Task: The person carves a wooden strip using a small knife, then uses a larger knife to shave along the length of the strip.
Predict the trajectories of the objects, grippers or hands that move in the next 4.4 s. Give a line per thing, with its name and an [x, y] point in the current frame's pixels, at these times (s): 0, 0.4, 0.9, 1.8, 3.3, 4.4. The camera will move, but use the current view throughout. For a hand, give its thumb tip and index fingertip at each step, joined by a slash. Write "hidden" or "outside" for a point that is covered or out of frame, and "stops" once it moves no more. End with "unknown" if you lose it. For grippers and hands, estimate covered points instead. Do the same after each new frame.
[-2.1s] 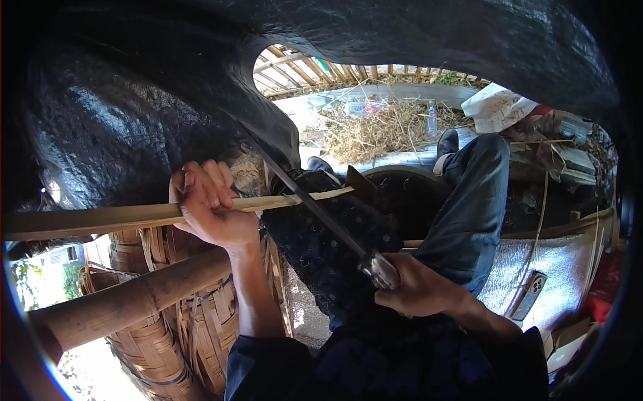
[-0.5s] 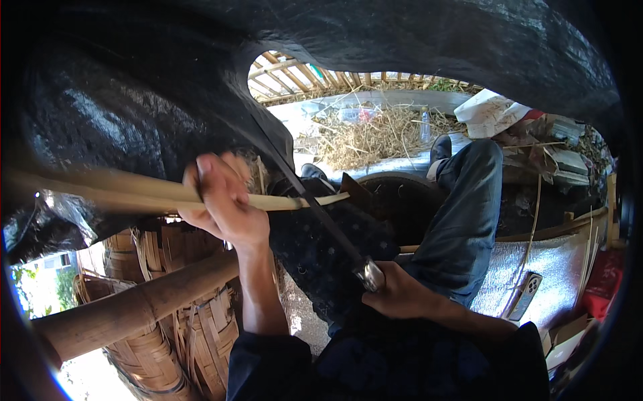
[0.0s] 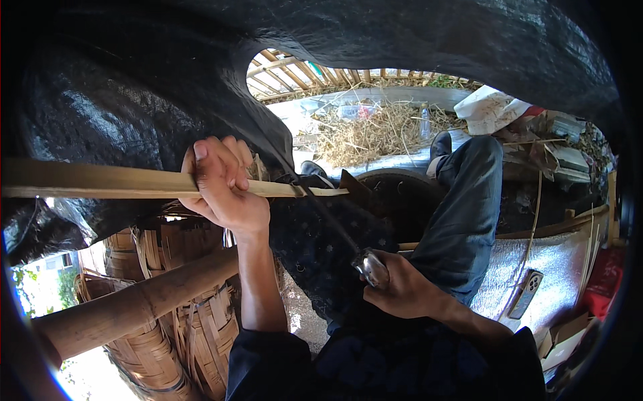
long bamboo strip: [166, 184] [163, 192] [163, 192] [167, 190] [161, 160] [166, 166]
long knife with metal handle: [323, 211] [317, 206] [332, 165] [317, 209] [333, 200] [342, 194]
left hand: [201, 148]/[222, 172] [194, 156]/[218, 187] [194, 156]/[220, 189] [194, 151]/[220, 187] [178, 128]/[213, 161] [196, 125]/[203, 175]
right hand: [369, 289]/[367, 267] [365, 287]/[362, 260] [377, 277]/[374, 249] [360, 294]/[357, 275] [366, 279]/[367, 262] [384, 257]/[384, 240]

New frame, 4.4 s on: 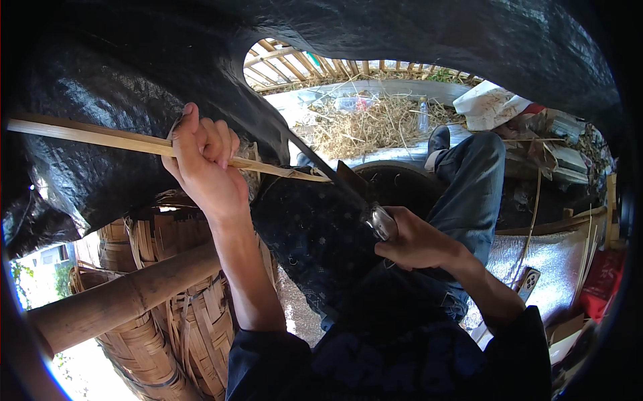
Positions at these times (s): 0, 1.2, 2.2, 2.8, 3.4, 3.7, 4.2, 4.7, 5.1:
long bamboo strip: [157, 146] [158, 143] [168, 150] [188, 134] [199, 93] [188, 104] [175, 165] [175, 172] [170, 168]
long knife with metal handle: [340, 182] [332, 179] [358, 170] [373, 168] [351, 171] [333, 148] [351, 153] [341, 152] [313, 179]
left hand: [190, 104]/[195, 156] [181, 106]/[190, 159] [192, 119]/[206, 154] [221, 97]/[226, 138] [223, 68]/[226, 103] [214, 76]/[219, 111] [223, 139]/[227, 170] [227, 140]/[234, 171] [215, 132]/[229, 163]
right hand: [382, 249]/[382, 231] [388, 231]/[388, 218] [400, 226]/[404, 223] [405, 227]/[410, 226] [379, 208]/[381, 202] [377, 198]/[378, 192] [386, 237]/[388, 219] [383, 254]/[385, 225] [370, 273]/[367, 248]

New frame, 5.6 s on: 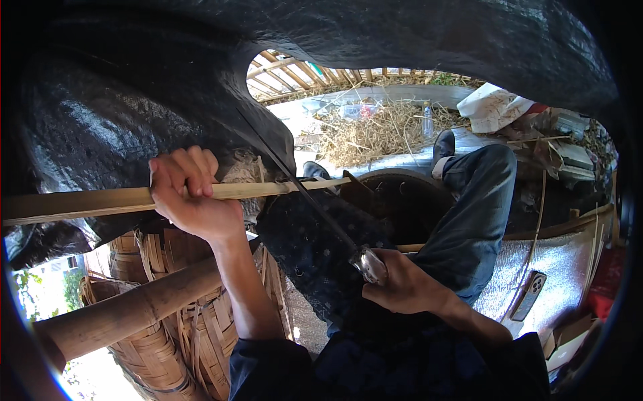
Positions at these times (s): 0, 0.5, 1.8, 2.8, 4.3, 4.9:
long bamboo strip: [143, 198] [145, 204] [162, 187] [163, 179] [168, 168] [169, 184]
long knife with metal handle: [311, 202] [314, 200] [326, 154] [320, 161] [327, 177] [330, 181]
left hand: [149, 159]/[181, 192] [148, 165]/[187, 196] [179, 143]/[206, 187] [187, 141]/[213, 183] [205, 127]/[226, 174] [204, 138]/[222, 184]
right hand: [368, 289]/[365, 269] [363, 286]/[361, 273] [364, 267]/[364, 248] [356, 276]/[355, 255] [358, 278]/[359, 264] [360, 271]/[360, 258]

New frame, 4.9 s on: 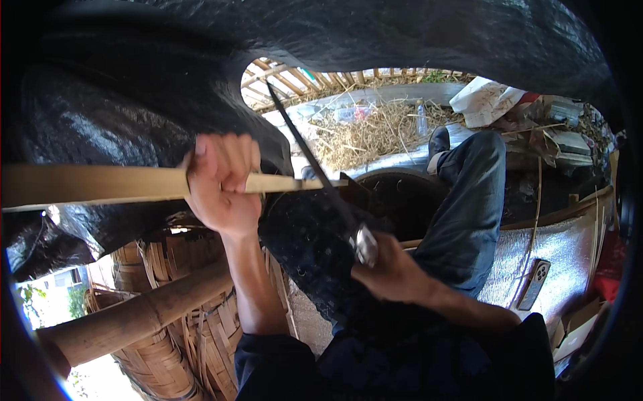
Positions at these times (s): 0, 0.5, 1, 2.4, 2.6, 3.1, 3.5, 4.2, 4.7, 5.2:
long bamboo strip: [171, 183] [173, 167] [177, 167] [158, 196] [156, 195] [157, 194] [163, 183] [162, 195] [160, 188] [164, 176]
long knife with metal handle: [325, 180] [325, 193] [319, 190] [326, 168] [331, 191] [300, 204] [308, 202] [306, 199] [304, 204] [310, 197]
left hand: [202, 140]/[221, 184] [205, 127]/[221, 172] [196, 129]/[216, 175] [169, 153]/[197, 192] [165, 156]/[194, 192] [167, 148]/[189, 188] [179, 137]/[200, 180] [170, 156]/[197, 196] [170, 151]/[192, 189] [176, 140]/[195, 179]
right hand: [359, 267]/[359, 255] [361, 269]/[362, 254] [356, 269]/[356, 253] [377, 246]/[378, 227] [371, 259]/[372, 237] [355, 290]/[352, 270] [355, 286]/[350, 266] [351, 278]/[348, 259] [352, 274]/[349, 255] [353, 273]/[347, 253]

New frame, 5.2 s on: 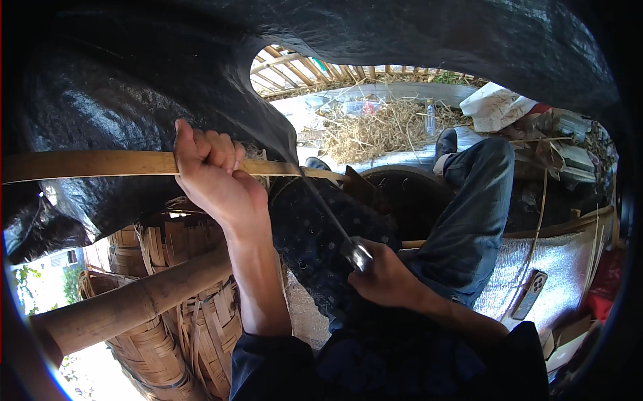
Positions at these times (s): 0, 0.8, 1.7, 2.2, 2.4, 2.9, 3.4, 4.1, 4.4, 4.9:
long bamboo strip: [164, 163] [171, 147] [170, 147] [177, 131] [176, 128] [186, 122] [184, 125] [174, 140] [177, 137] [172, 141]
long knife with metal handle: [314, 191] [325, 186] [317, 185] [326, 182] [325, 179] [332, 177] [329, 181] [324, 178] [326, 182] [314, 180]
left hand: [178, 126]/[197, 168] [193, 108]/[210, 154] [189, 110]/[213, 158] [202, 95]/[227, 140] [203, 92]/[229, 139] [219, 88]/[236, 137] [204, 91]/[228, 137] [191, 101]/[214, 149] [200, 100]/[223, 145] [198, 106]/[222, 143]
right hand: [354, 272]/[349, 251] [361, 277]/[362, 266] [361, 260]/[362, 237] [367, 261]/[371, 238] [368, 261]/[371, 240] [373, 261]/[375, 233] [366, 256]/[370, 233] [383, 233]/[389, 207] [374, 246]/[383, 226] [358, 260]/[362, 244]

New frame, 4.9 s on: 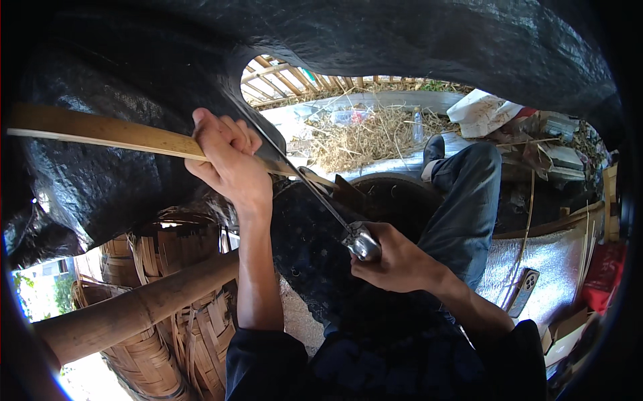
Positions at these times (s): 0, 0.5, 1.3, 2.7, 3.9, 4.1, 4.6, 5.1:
long bamboo strip: [176, 145] [172, 147] [195, 107] [203, 171] [253, 238] [248, 233] [251, 236] [282, 258]
long knife with metal handle: [310, 186] [323, 189] [339, 181] [326, 175] [335, 187] [326, 185] [330, 184] [338, 204]
left hand: [203, 112]/[225, 149] [205, 99]/[222, 152] [257, 79]/[258, 129] [278, 95]/[282, 75] [291, 118]/[293, 96] [286, 116]/[289, 95] [279, 125]/[278, 106] [300, 146]/[300, 131]
right hand: [354, 264]/[357, 248] [362, 252]/[366, 245] [374, 234]/[379, 219] [366, 239]/[371, 224] [371, 260]/[376, 242] [374, 255]/[379, 239] [375, 249]/[378, 235] [380, 250]/[382, 239]

